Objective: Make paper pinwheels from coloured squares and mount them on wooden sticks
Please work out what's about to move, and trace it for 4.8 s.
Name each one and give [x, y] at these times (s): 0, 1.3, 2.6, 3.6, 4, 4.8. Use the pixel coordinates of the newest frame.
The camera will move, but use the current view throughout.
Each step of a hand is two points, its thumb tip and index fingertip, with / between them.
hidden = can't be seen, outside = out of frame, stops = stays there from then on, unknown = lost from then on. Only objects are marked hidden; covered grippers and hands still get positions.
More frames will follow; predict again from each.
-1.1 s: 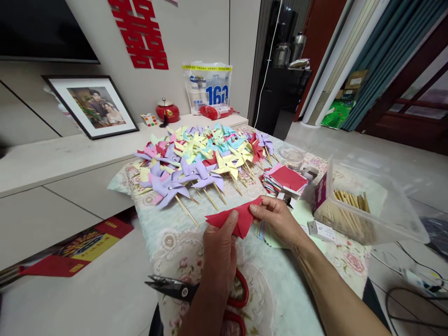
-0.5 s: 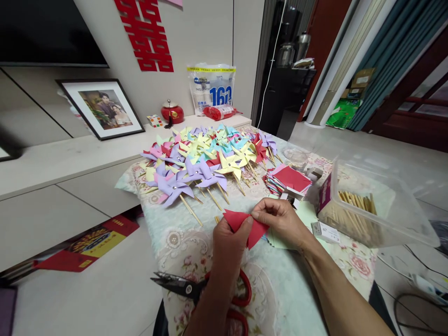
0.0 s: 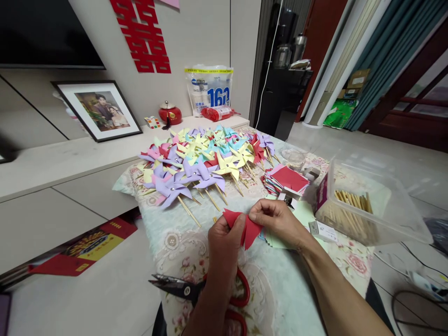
left hand: [244, 216]/[244, 219] [249, 215]/[249, 211] [231, 211]/[241, 209] [244, 214]/[242, 218] [242, 213]/[239, 217] [247, 217]/[245, 208]
right hand: [249, 216]/[251, 220] [251, 220]/[252, 219] [254, 212]/[256, 213] [249, 214]/[253, 218] [247, 216]/[248, 212] [253, 220]/[242, 204]

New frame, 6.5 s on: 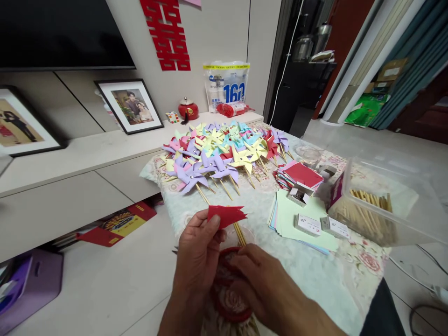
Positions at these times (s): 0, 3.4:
red paper square: [225, 216] [232, 279]
left hand: [222, 217]/[217, 212] [223, 266]/[224, 267]

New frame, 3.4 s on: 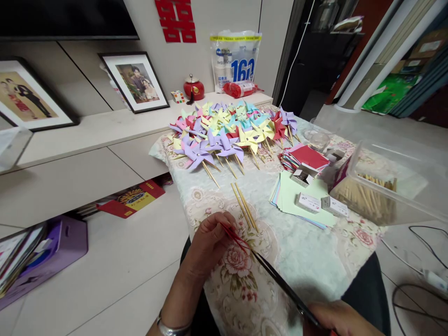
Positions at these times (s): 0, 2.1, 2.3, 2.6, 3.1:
red paper square: [234, 237] [236, 238] [237, 238] [237, 238] [251, 236]
left hand: [227, 226]/[227, 229] [226, 224]/[229, 226] [226, 224]/[229, 226] [230, 225]/[231, 227] [247, 230]/[244, 226]

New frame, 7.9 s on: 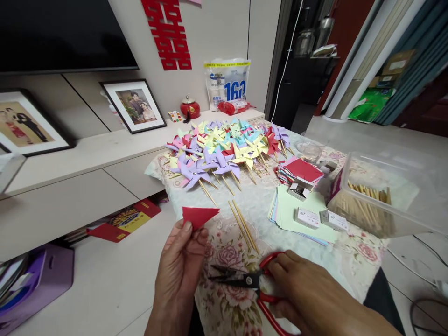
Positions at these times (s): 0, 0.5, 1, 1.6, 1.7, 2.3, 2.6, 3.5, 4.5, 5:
red paper square: [199, 217] [246, 175] [251, 183] [253, 186] [254, 187] [265, 191] [264, 192] [254, 189] [261, 197] [268, 182]
red-handled scissors: [258, 282] [266, 248] stops
left hand: [194, 222]/[189, 218] [241, 179]/[233, 181] [246, 184]/[240, 187] [246, 179]/[249, 180] [248, 182]/[250, 179] [260, 188]/[258, 180] [261, 189]/[259, 182] [254, 184]/[249, 183] [258, 185]/[254, 182] [269, 194]/[261, 178]

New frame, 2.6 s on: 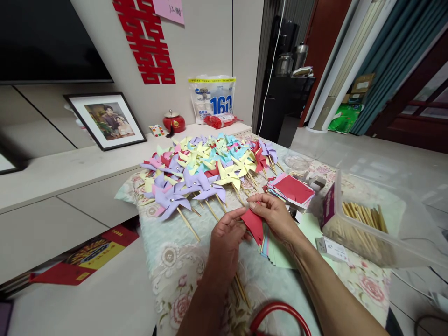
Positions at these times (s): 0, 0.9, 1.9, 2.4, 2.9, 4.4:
red paper square: [253, 224] [241, 221] [250, 231] [257, 211] [255, 213] [236, 219]
left hand: [249, 222]/[247, 211] [241, 215]/[236, 212] [245, 216]/[242, 210] [258, 230]/[249, 206] [258, 228]/[246, 205] [238, 214]/[235, 208]
right hand: [247, 204]/[249, 202] [252, 199]/[248, 202] [251, 227]/[243, 210] [259, 207]/[256, 198] [254, 209]/[253, 203] [243, 212]/[244, 212]

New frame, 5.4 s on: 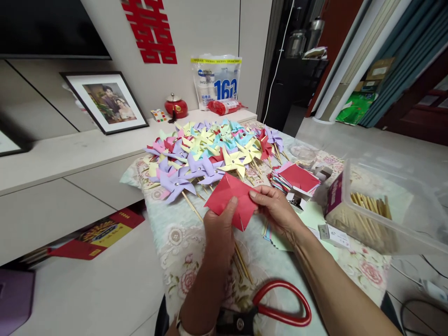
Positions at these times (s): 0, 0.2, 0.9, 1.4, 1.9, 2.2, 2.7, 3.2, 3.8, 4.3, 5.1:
red paper square: [233, 201] [228, 199] [224, 198] [224, 198] [228, 200] [241, 204] [245, 208] [250, 191] [239, 201] [230, 199] [226, 199]
left hand: [239, 196]/[234, 193] [233, 195]/[227, 193] [229, 194]/[226, 194] [231, 196]/[229, 193] [236, 197]/[231, 193] [247, 201]/[242, 196] [251, 205]/[247, 200] [238, 197]/[231, 204] [243, 198]/[242, 189] [235, 199]/[230, 194] [235, 199]/[229, 197]
right hand: [248, 192]/[250, 197] [255, 187]/[254, 187] [256, 197]/[245, 197] [242, 207]/[238, 210] [249, 196]/[245, 197] [255, 189]/[252, 184] [249, 202]/[252, 203] [256, 189]/[260, 193] [255, 197]/[245, 203] [254, 215]/[238, 208] [244, 208]/[241, 217]

